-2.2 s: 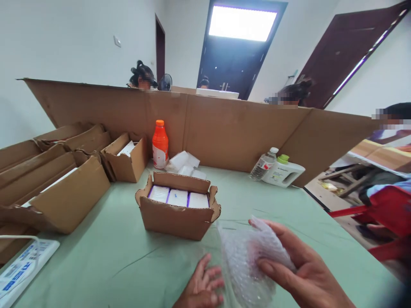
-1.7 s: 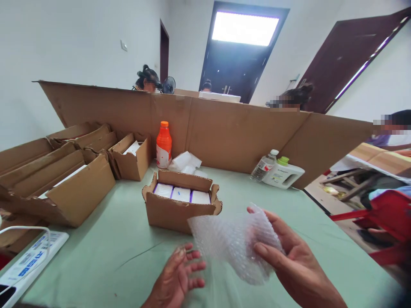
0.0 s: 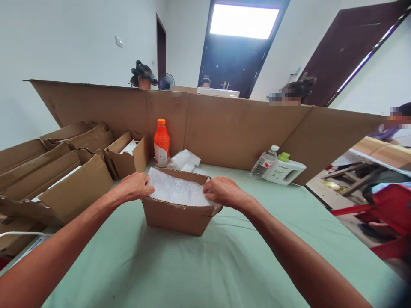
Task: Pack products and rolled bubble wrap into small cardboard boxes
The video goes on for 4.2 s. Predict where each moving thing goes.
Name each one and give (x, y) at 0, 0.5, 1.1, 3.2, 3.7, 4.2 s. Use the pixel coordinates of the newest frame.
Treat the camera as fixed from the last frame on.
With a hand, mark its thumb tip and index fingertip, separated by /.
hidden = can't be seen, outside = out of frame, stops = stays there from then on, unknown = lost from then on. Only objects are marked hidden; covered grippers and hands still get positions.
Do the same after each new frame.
bubble wrap sheet: (178, 189) (184, 195) (180, 193) hidden hidden hidden
left hand: (148, 188)/(143, 191) (177, 188)/(167, 197) (149, 182)/(152, 183) unknown
right hand: (212, 195)/(208, 199) (206, 196)/(196, 193) (220, 190)/(213, 191) unknown

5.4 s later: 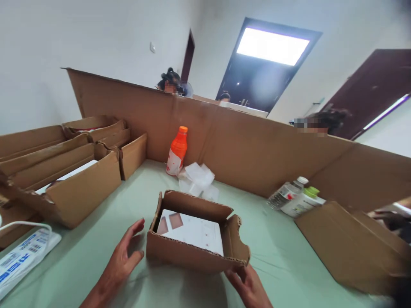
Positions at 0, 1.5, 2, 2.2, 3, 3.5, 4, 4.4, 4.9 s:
small cardboard box with white product: (195, 235) (183, 207) (183, 207) (183, 207) (183, 207) (181, 206) (183, 207) stops
bubble wrap sheet: hidden (222, 282) (212, 296) (210, 290) outside (220, 200) (216, 200) (217, 203) (214, 204)
right hand: (225, 263)/(220, 246) outside outside outside outside/(213, 295) (232, 204)/(231, 197) (221, 192)/(217, 190) (214, 201)/(214, 195) (211, 204)/(209, 201)

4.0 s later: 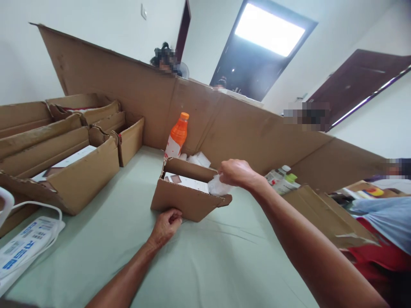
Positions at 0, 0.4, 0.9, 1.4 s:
right hand: (224, 178)/(220, 177) (217, 187)/(216, 181) (213, 189)/(210, 186) (218, 192)/(211, 183)

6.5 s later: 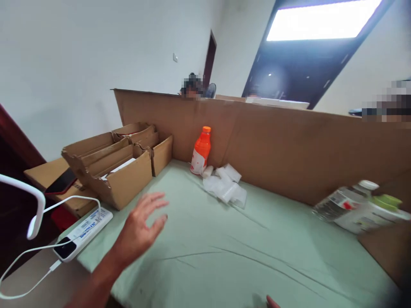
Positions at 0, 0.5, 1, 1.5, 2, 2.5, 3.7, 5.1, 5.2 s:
small cardboard box with white product: (123, 177) (137, 175) (185, 240) (181, 226) (183, 200) (180, 200) (183, 201) (189, 204) (189, 204)
bubble wrap sheet: hidden hidden hidden hidden (238, 195) (238, 195) (236, 253) (235, 285) (236, 285)
left hand: (161, 213)/(166, 204) (129, 180)/(136, 168) (131, 237)/(122, 211) (159, 245)/(150, 220) (173, 214)/(162, 202) (170, 216)/(161, 206) (167, 216)/(158, 205) outside/(218, 275) outside/(219, 280)

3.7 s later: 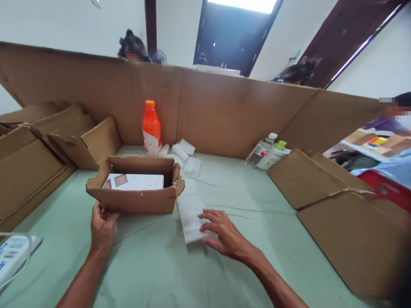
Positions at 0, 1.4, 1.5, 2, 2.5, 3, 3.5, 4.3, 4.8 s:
bubble wrap sheet: (192, 214) (192, 238) (193, 238) (190, 250) (189, 259) (187, 255) (176, 291) (184, 256) (176, 172)
left hand: (120, 209)/(107, 200) (179, 264)/(180, 237) (180, 268)/(179, 241) (173, 273)/(177, 249) (170, 282)/(173, 253) (168, 276)/(156, 248) (172, 287)/(158, 247) (165, 272)/(172, 234) (159, 224)/(163, 215)
right hand: (202, 237)/(198, 231) (213, 286)/(202, 273) (211, 280)/(202, 275) (213, 290)/(206, 280) (207, 291)/(200, 277) (194, 268)/(188, 259) (185, 283)/(183, 273) (198, 248)/(199, 246) (182, 168)/(182, 158)

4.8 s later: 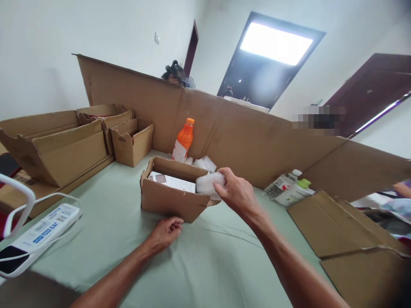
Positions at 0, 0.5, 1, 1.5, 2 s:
bubble wrap sheet: (209, 185) (205, 190) (200, 187) (201, 191) (201, 191)
left hand: (182, 231)/(184, 224) (181, 232)/(186, 225) (181, 231)/(184, 223) (183, 230)/(182, 223) (147, 199)/(134, 183)
right hand: (217, 183)/(217, 174) (203, 189)/(203, 194) (201, 184)/(198, 188) (215, 185)/(209, 190) (199, 222)/(199, 206)

